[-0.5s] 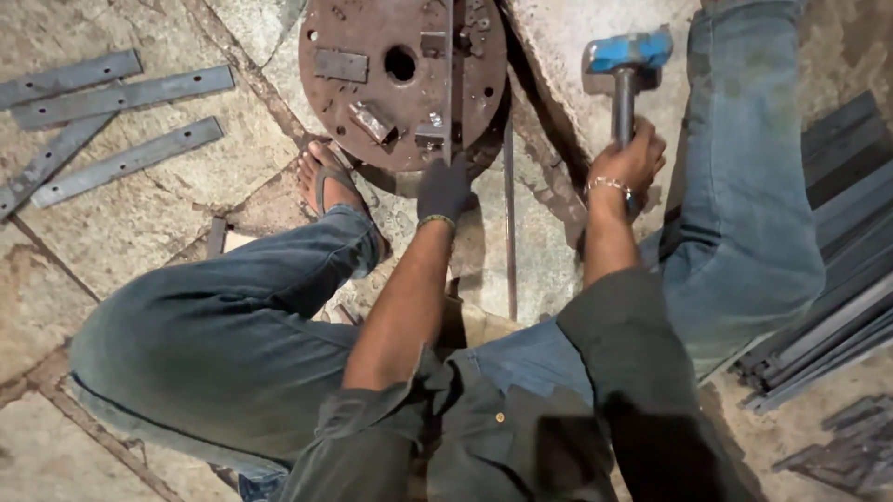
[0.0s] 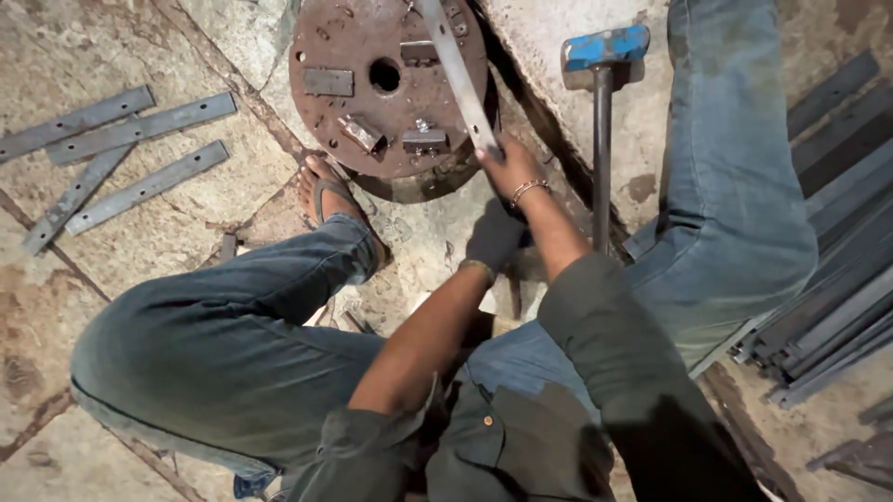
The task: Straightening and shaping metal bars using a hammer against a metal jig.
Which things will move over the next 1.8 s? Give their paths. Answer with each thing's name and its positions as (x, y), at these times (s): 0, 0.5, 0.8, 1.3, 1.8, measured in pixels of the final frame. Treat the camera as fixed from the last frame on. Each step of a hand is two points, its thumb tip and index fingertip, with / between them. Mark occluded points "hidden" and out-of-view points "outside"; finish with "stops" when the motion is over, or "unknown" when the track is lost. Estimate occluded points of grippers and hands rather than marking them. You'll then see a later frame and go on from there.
long gray flat bar with slotted holes: (453, 63) (565, 115) (603, 152) (565, 127) (582, 125)
thin brownish metal bar: (514, 220) (514, 220) (510, 213) (498, 215) (520, 129)
left hand: (523, 219)/(512, 208) (510, 204)/(492, 211) (520, 205)/(498, 206) (503, 210)/(489, 208) (524, 104)/(526, 92)
right hand: (484, 152)/(500, 133) (563, 151)/(570, 142) (590, 186)/(589, 187) (553, 166)/(562, 168) (573, 153)/(578, 156)

